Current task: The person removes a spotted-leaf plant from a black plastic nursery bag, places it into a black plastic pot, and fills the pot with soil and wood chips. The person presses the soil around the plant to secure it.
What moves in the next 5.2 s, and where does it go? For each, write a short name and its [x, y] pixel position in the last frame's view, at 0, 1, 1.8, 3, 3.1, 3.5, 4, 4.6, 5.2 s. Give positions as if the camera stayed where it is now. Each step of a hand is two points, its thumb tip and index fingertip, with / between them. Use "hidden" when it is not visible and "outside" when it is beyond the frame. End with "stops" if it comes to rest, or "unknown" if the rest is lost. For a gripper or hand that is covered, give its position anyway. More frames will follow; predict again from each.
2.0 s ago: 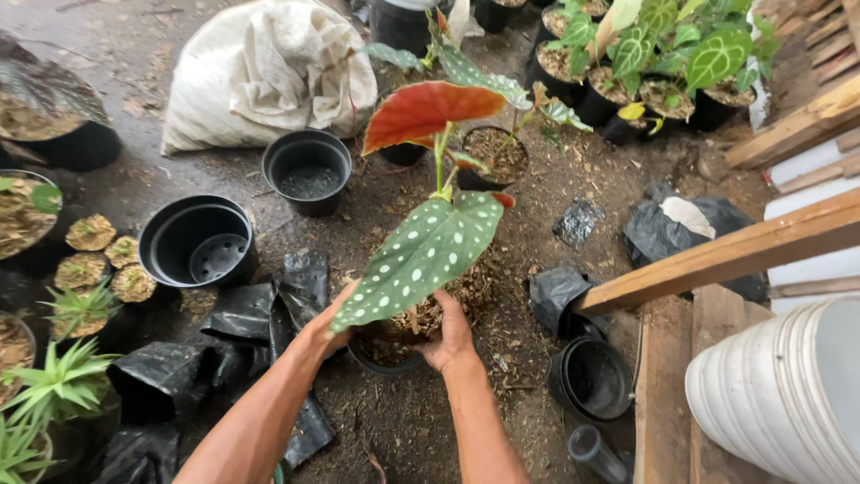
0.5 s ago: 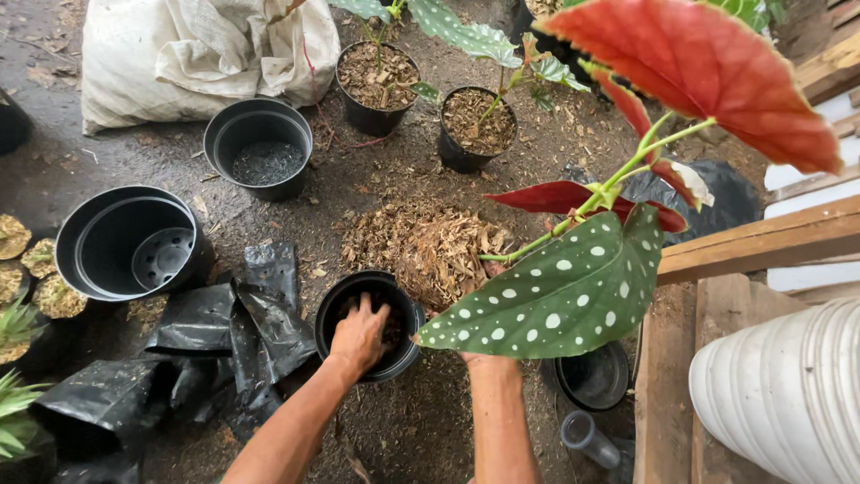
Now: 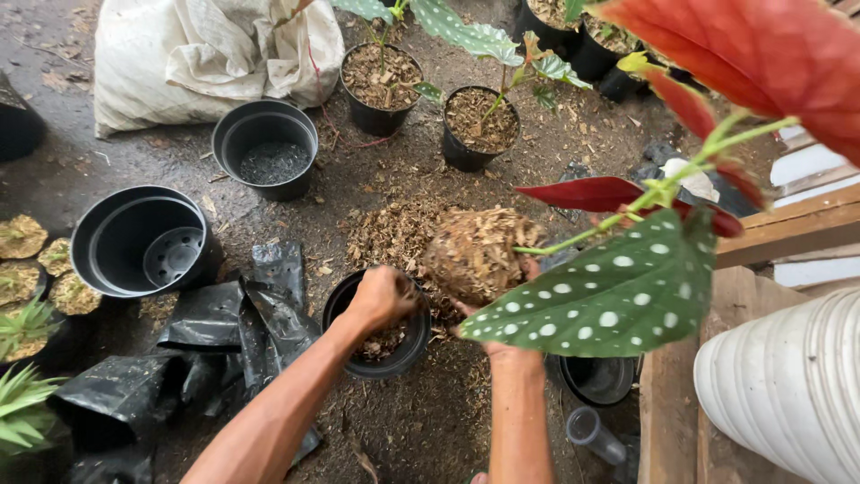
spotted-leaf begonia plant: [585, 249] [600, 257] [609, 254] [354, 259] [342, 262] [318, 271] [320, 295] [342, 287] [352, 290]
left hand: [409, 299]/[406, 298] [380, 312]/[376, 303] [417, 272]/[433, 254] [367, 323]/[354, 303] [371, 321]/[356, 298] [367, 324]/[360, 301] [352, 344]/[357, 316] [366, 335]/[374, 307] [368, 336]/[379, 309]
right hand: [548, 272]/[509, 257] [583, 276]/[543, 252] [580, 290]/[538, 269] [390, 309]/[386, 300] [384, 308]/[385, 299] [376, 312]/[406, 303] [376, 301]/[417, 302] [402, 308]/[413, 298] [404, 307]/[407, 303]

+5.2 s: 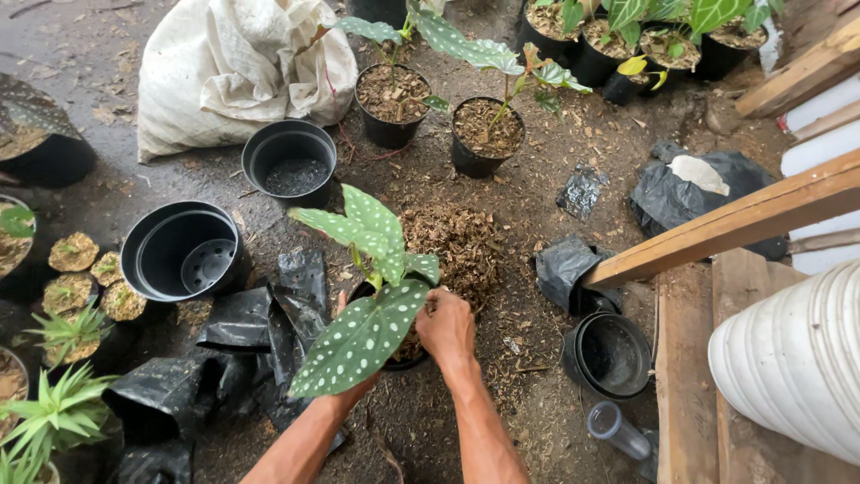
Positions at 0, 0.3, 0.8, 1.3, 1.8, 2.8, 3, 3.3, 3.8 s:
spotted-leaf begonia plant: [374, 289] [374, 288] [379, 281] [355, 288] [353, 291] [357, 289] [356, 292] [354, 288] [393, 271]
soil and wood chip mix: [453, 249] [453, 249] [455, 248] [456, 242] [455, 246] [474, 241] [485, 243] [478, 238] [487, 233]
left hand: [390, 331]/[399, 306] [388, 334]/[396, 308] [382, 337]/[383, 310] [367, 353]/[373, 328] [361, 363]/[371, 340] [363, 358]/[354, 330] [376, 354]/[372, 364] [369, 349]/[362, 343] [345, 301]/[346, 292]
right hand: [423, 305]/[426, 301] [480, 265]/[482, 278] [468, 278]/[461, 233] [449, 283]/[440, 281] [466, 269]/[467, 259] [471, 255]/[464, 249] [471, 239]/[466, 231] [463, 256]/[461, 239] [473, 261]/[469, 265]

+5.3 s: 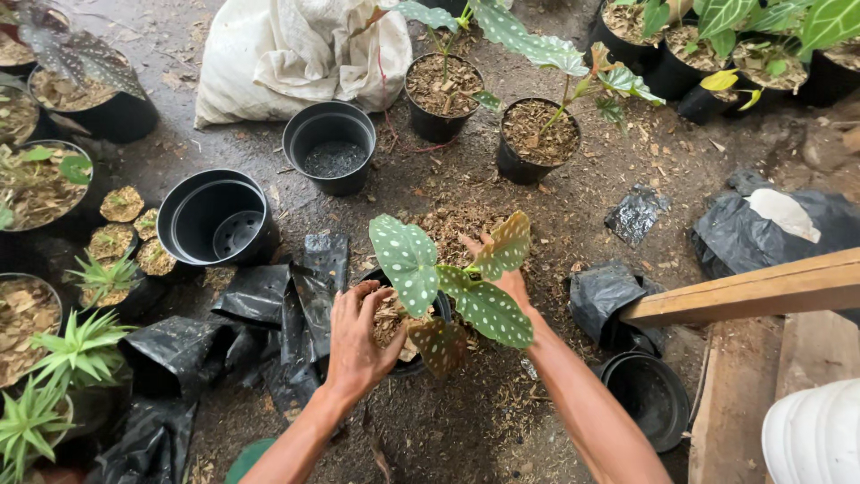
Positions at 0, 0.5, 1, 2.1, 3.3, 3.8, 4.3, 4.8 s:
right hand: [460, 277]/[467, 260] [467, 276]/[467, 255] [459, 270]/[449, 291] [444, 297]/[443, 293] [477, 276]/[481, 246] [452, 268]/[450, 237] [472, 276]/[461, 258] [489, 264]/[482, 246]

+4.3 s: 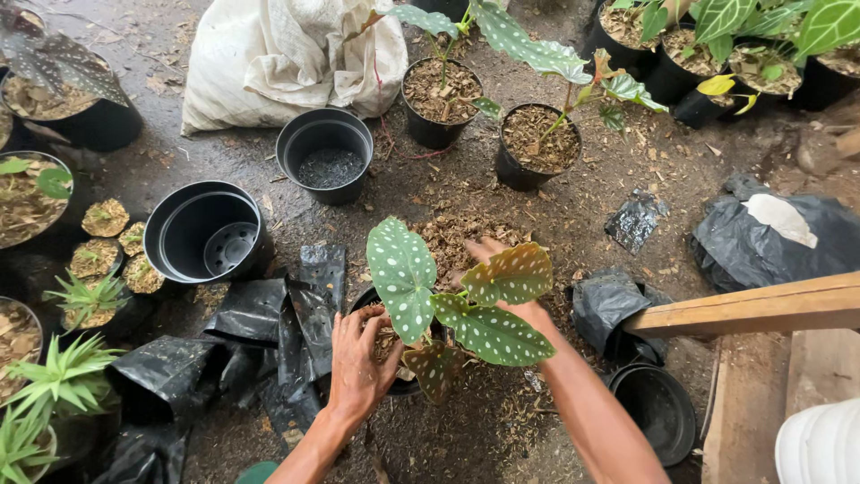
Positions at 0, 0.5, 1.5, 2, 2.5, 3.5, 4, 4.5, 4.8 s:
left hand: [402, 344]/[390, 321] [402, 340]/[392, 319] [395, 343]/[390, 321] [397, 341]/[391, 321] [397, 342]/[391, 320] [399, 344]/[400, 318] [400, 344]/[401, 311] [413, 346]/[399, 289] [421, 351]/[400, 292]
right hand: [474, 292]/[463, 274] [491, 280]/[483, 260] [453, 312]/[445, 323] [442, 357]/[444, 370] [458, 310]/[454, 294] [432, 306]/[424, 282] [401, 309]/[402, 271] [449, 335]/[427, 299] [438, 315]/[416, 289]

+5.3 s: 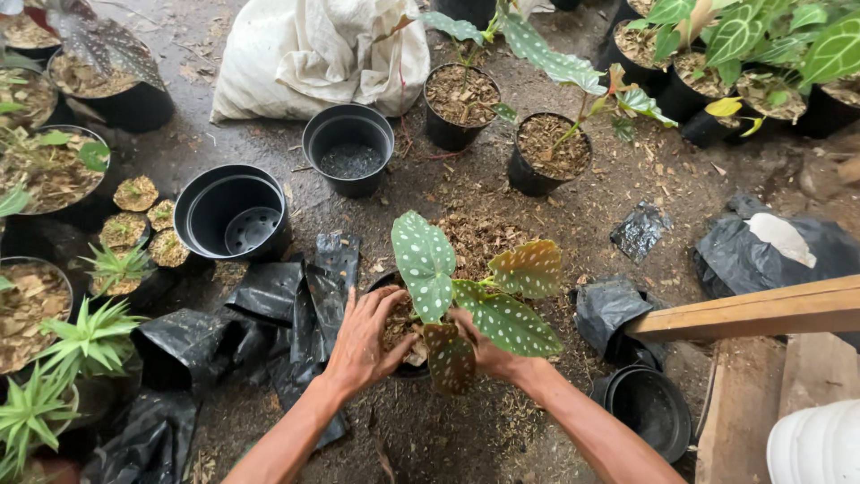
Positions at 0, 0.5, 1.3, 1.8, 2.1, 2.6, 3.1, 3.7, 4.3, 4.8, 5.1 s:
spotted-leaf begonia plant: [451, 293] [449, 292] [444, 288] [390, 253] [333, 231] [385, 232] [384, 253] [385, 264] stops
black plastic pot: [407, 331] [407, 331] [402, 329] [375, 317] [335, 288] [373, 301] [378, 312] [395, 318] stops
soil and wood chip mix: [480, 245] [480, 245] [480, 245] [480, 245] [480, 245] [498, 255] [479, 263] [486, 277] [484, 270] [485, 282] [467, 303]
left hand: [415, 337]/[403, 291] [402, 335]/[398, 300] [368, 297]/[353, 291] [326, 314]/[329, 320] [287, 308]/[291, 317] [324, 315]/[326, 319] [340, 335]/[336, 338] [363, 354]/[344, 353] [405, 356]/[404, 337] [402, 351]/[399, 327] [413, 354]/[409, 322]
right hand: [440, 346]/[435, 313] [437, 361]/[417, 332] [479, 300]/[477, 301] [487, 302]/[490, 285] [436, 320]/[407, 295] [454, 268]/[442, 251] [508, 254]/[513, 239] [495, 289]/[501, 279] [481, 315]/[496, 283] [493, 304]/[486, 295] [457, 306]/[450, 292]

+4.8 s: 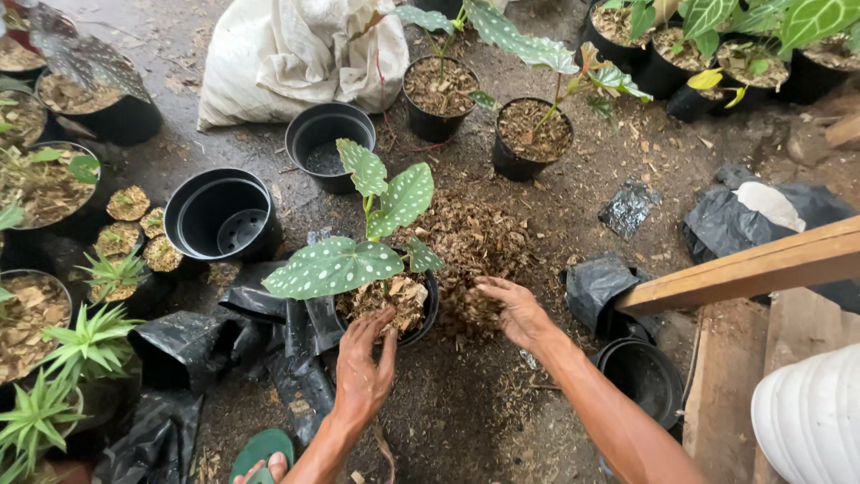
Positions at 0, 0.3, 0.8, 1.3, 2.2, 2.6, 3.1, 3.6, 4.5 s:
soil and wood chip mix: [473, 266] [456, 287] [474, 247] [474, 247] [474, 247] [474, 247] [470, 282] [443, 276] [471, 255]
left hand: [392, 335]/[390, 312] [404, 337]/[399, 306] [402, 331]/[393, 299] [396, 328]/[388, 296] [403, 328]/[392, 294] [405, 329]/[394, 297] [405, 329]/[390, 295] stops
right hand: [482, 288]/[475, 280] [446, 290]/[439, 278] [423, 319]/[432, 301] [419, 299]/[424, 297] [453, 307]/[438, 303] [451, 294]/[453, 262] [458, 288]/[460, 282] [443, 297]/[439, 270] [443, 355]/[425, 334]

